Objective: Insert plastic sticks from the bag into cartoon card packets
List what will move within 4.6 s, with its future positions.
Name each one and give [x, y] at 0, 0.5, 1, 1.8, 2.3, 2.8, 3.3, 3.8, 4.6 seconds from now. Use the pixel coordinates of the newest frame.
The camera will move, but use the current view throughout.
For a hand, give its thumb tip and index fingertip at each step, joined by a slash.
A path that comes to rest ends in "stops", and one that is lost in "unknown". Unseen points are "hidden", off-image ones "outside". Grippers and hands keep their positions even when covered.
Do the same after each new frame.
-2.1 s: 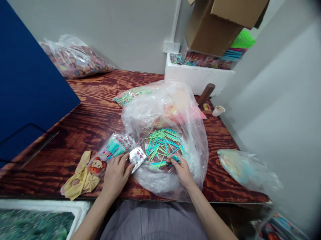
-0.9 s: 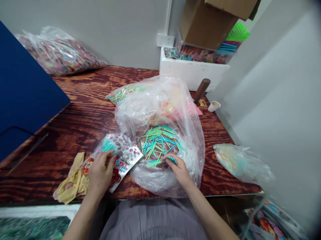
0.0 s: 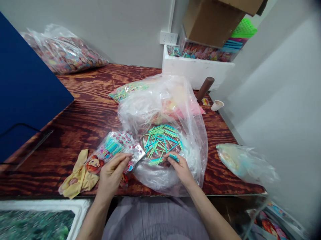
cartoon-printed clear packet: [124, 167] [134, 182] [125, 182] [122, 189] [121, 192] [87, 162] [104, 149] [97, 155] [104, 151]
bunch of blue plastic sticks: [173, 158] [164, 140] [147, 152] [133, 173] [132, 181] [87, 159] [107, 147] [101, 151] [108, 146]
left hand: [128, 159]/[130, 157] [142, 165]/[147, 164] [140, 167]/[145, 167] [140, 170]/[140, 167] [135, 169]/[137, 161] [90, 147]/[89, 147] [101, 144]/[103, 142] [93, 155]/[97, 151] [171, 152]/[171, 142]
right hand: [168, 158]/[165, 158] [166, 133]/[162, 135] [148, 149]/[145, 153] [148, 164]/[143, 161] [144, 167]/[138, 163] [173, 129]/[170, 129] [168, 129]/[168, 128] [171, 130]/[169, 128] [163, 155]/[160, 153]

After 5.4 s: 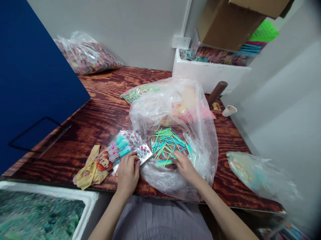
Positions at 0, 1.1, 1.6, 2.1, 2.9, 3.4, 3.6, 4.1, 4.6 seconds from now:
cartoon-printed clear packet: [136, 157] [136, 157] [135, 159] [132, 159] [124, 165] [130, 165] [135, 165] [148, 171] [147, 173]
bunch of green and blue plastic sticks: [174, 157] [185, 154] [184, 157] [182, 158] [182, 159] [182, 160] [181, 160] [183, 158] [181, 151]
left hand: [139, 160]/[139, 160] [120, 152]/[125, 146] [131, 156]/[130, 150] [131, 154]/[129, 151] [121, 150]/[123, 149] [127, 155]/[128, 153] [134, 157]/[136, 155] [150, 161]/[153, 162] [150, 164]/[153, 166]
right hand: [174, 158]/[170, 160] [181, 153]/[180, 155] [180, 154]/[179, 154] [179, 158]/[176, 159] [178, 159]/[175, 160] [178, 159]/[175, 160] [178, 159]/[175, 160] [179, 158]/[176, 157] [178, 149]/[177, 151]

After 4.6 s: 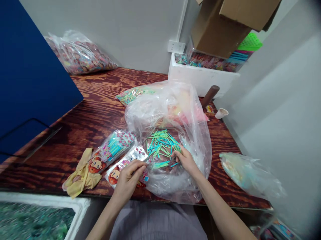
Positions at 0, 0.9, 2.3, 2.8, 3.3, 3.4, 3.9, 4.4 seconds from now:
cartoon-printed clear packet: [142, 176] [145, 183] [145, 179] [119, 174] [115, 145] [115, 145] [110, 146] [111, 151]
bunch of green and blue plastic sticks: [177, 153] [158, 156] [149, 173] [122, 172] [116, 145] [115, 145] [114, 139] [116, 147]
left hand: [145, 167]/[148, 169] [148, 170]/[151, 169] [145, 171]/[148, 168] [118, 162]/[120, 162] [113, 141]/[113, 138] [111, 141]/[111, 137] [124, 149]/[126, 145] [177, 170]/[179, 150]
right hand: [173, 151]/[173, 153] [157, 150]/[154, 153] [152, 168]/[147, 162] [159, 136]/[157, 134] [160, 132]/[159, 132] [163, 132]/[161, 131] [174, 148]/[172, 147] [169, 161]/[166, 159]

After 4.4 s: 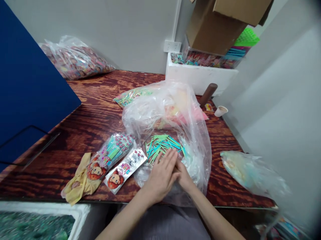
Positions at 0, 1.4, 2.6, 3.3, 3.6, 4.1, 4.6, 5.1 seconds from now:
cartoon-printed clear packet: [125, 170] [127, 166] [123, 176] [136, 183] [142, 183] [145, 186] [139, 184] [137, 190]
bunch of green and blue plastic sticks: hidden [172, 166] [172, 166] [174, 166] [174, 164] [166, 152] [157, 153] [159, 157]
left hand: [177, 172]/[178, 152] [123, 162]/[125, 154] [120, 162]/[122, 160] [138, 168]/[141, 167] [147, 170]/[151, 171] [150, 169]/[154, 170] [145, 167]/[148, 166] [143, 172]/[148, 172]
right hand: [168, 163]/[166, 161] [170, 167]/[166, 167] [170, 167]/[167, 167] [171, 166]/[168, 166] [171, 163]/[168, 163] [167, 148]/[168, 146] [156, 150]/[155, 151] [157, 149]/[159, 151]

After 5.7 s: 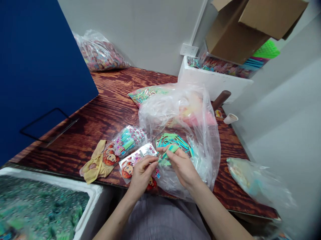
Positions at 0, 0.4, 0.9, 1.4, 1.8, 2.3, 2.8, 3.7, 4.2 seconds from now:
cartoon-printed clear packet: [154, 175] [155, 172] [152, 168] [128, 143] [129, 142] [128, 142] [128, 142] [124, 145] [124, 145]
cartoon-printed clear packet: [137, 160] [137, 160] [137, 160] [137, 160] [137, 160] [137, 160] [137, 160] [137, 160] [145, 154]
bunch of green and blue plastic sticks: [169, 152] [161, 157] [156, 158] [129, 141] stops
left hand: [157, 162]/[160, 162] [156, 159]/[158, 157] [151, 156]/[152, 153] [125, 138]/[126, 136] [124, 139]/[125, 137] [124, 139]/[125, 137] [124, 138]/[124, 135] [174, 161]/[176, 147] [144, 157]/[145, 151]
right hand: [167, 149]/[164, 151] [167, 151]/[163, 150] [167, 153]/[161, 152] [172, 162]/[169, 163] [167, 163]/[164, 161] [170, 154]/[168, 156] [168, 150]/[166, 151] [171, 155]/[168, 154] [172, 156]/[170, 158]

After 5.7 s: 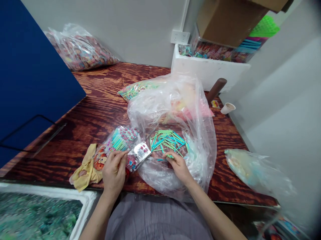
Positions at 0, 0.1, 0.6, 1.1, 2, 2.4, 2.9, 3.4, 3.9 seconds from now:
cartoon-printed clear packet: [128, 162] [130, 163] [130, 166] [137, 167] [142, 171] [140, 168] [112, 150] [117, 146] [117, 146]
bunch of green and blue plastic sticks: [170, 157] [170, 157] [170, 156] [172, 145] [158, 150] [142, 164] [114, 147] [117, 145] [118, 144]
bunch of green and blue plastic sticks: hidden hidden hidden hidden hidden hidden hidden [175, 141] [178, 133]
left hand: [126, 156]/[130, 151] [127, 157]/[131, 153] [130, 159]/[133, 155] [137, 161]/[141, 158] [143, 162]/[147, 162] [140, 163]/[143, 160] [110, 149]/[111, 145] [109, 142]/[112, 140] [110, 142]/[112, 140]
right hand: [166, 157]/[162, 158] [167, 157]/[163, 158] [166, 157]/[163, 158] [170, 148]/[171, 151] [154, 148]/[151, 148] [144, 161]/[138, 155] [174, 140]/[175, 133] [177, 144]/[177, 140] [178, 138]/[176, 138]

